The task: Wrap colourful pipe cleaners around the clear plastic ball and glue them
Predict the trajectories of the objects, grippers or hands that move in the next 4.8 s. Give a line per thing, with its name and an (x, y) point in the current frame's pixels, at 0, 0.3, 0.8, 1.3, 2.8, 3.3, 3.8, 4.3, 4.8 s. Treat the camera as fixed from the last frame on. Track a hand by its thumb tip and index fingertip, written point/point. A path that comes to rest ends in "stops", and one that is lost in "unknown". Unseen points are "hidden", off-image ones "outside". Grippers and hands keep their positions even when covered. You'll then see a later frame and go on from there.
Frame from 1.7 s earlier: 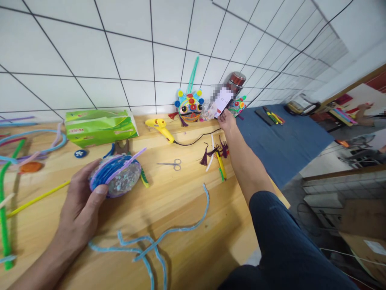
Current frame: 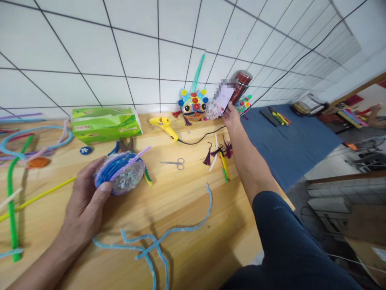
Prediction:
clear plastic ball wrapped in blue pipe cleaners: (121, 172) (121, 173) (120, 173) (121, 172) (122, 174) (119, 180) (117, 179) (116, 181) (115, 182)
light purple pipe cleaner: (130, 163) (130, 163) (130, 163) (137, 160) (140, 166) (137, 168) (134, 168) (133, 171) (132, 172)
left hand: (111, 182)/(102, 157) (110, 181)/(101, 157) (111, 181)/(103, 157) (114, 182)/(106, 159) (125, 186)/(118, 160) (121, 192)/(113, 164) (121, 190)/(112, 162) (118, 193)/(112, 163) (118, 192)/(112, 161)

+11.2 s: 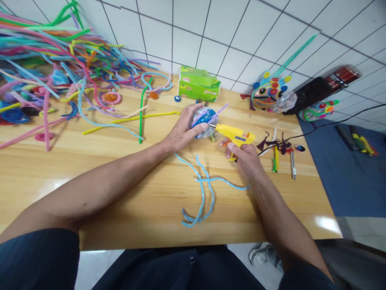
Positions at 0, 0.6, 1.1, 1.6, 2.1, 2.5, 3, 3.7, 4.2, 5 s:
yellow hot glue gun: (236, 135) (235, 135) (234, 134) (234, 135) (235, 134) (234, 135) (235, 135) (271, 118) (267, 117) (251, 111)
right hand: (225, 142)/(224, 146) (225, 142)/(223, 145) (225, 141)/(224, 147) (226, 142)/(223, 146) (226, 142)/(223, 146) (224, 142)/(222, 146) (225, 143)/(223, 149) (264, 125)/(263, 127) (262, 124)/(263, 125) (247, 118)/(252, 114)

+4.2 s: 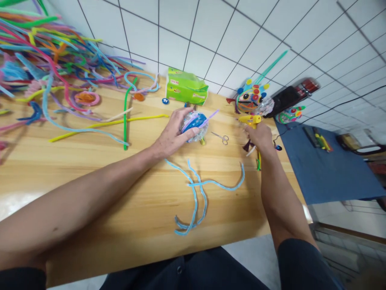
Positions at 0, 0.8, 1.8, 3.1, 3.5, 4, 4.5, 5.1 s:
yellow hot glue gun: (250, 120) (237, 114) stops
right hand: (246, 127)/(247, 128) (234, 122)/(238, 117) (203, 122)/(204, 123) (200, 122)/(203, 124) (199, 124)/(202, 124) stops

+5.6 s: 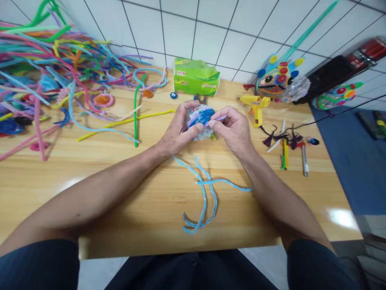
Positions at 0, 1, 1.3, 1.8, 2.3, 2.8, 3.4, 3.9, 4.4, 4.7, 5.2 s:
left hand: (201, 129)/(199, 106) (204, 133)/(202, 107) (203, 132)/(201, 107) (205, 133)/(201, 106) (205, 131)/(199, 107) (205, 133)/(201, 106) (205, 132)/(199, 108) (204, 132)/(199, 108) (204, 134)/(200, 108) (202, 132)/(199, 108) (205, 138)/(199, 107)

